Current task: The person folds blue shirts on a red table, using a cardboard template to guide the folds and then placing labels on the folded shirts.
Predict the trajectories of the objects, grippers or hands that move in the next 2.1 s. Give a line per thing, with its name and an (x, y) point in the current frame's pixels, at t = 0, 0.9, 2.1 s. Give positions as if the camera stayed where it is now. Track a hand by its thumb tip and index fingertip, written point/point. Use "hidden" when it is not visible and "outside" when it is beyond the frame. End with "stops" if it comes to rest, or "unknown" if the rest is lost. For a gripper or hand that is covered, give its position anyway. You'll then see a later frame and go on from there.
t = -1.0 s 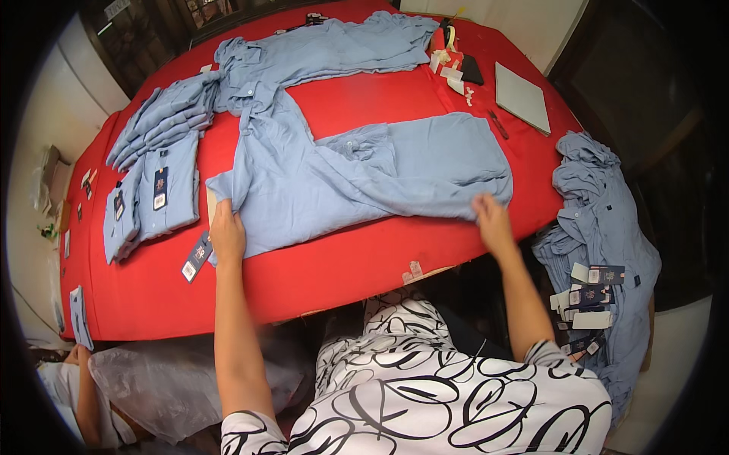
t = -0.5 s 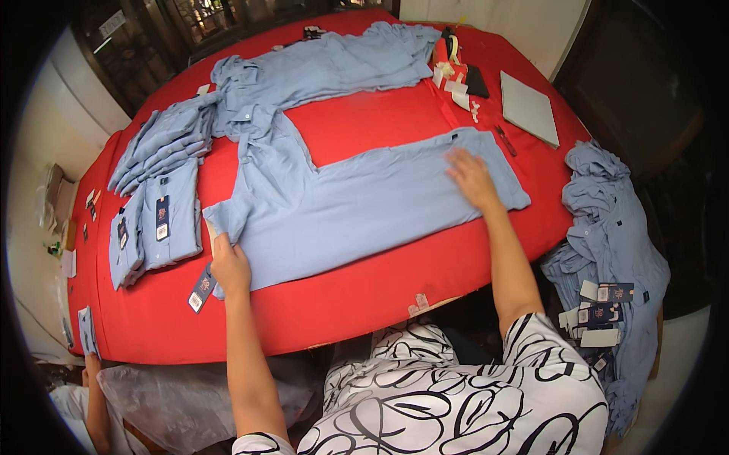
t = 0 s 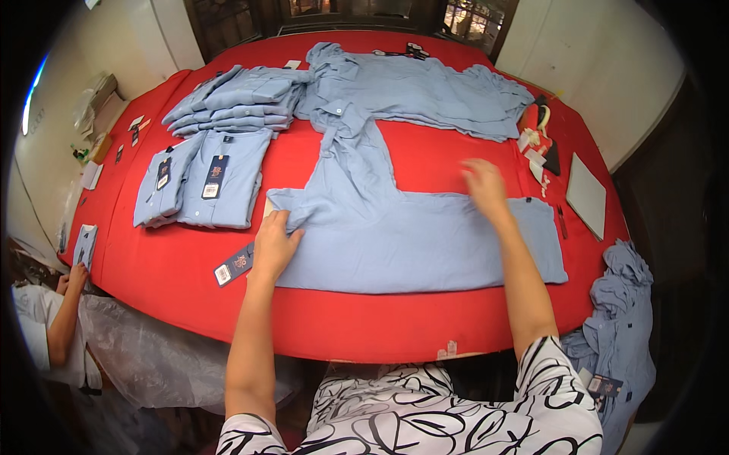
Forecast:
light blue shirt with hang tag: (393, 237) (385, 241) (408, 246)
left hand: (299, 231)/(288, 215) (289, 230)/(289, 221) (294, 199)/(301, 186)
right hand: (468, 175)/(466, 166) (434, 238)/(430, 214) (405, 240)/(402, 221)

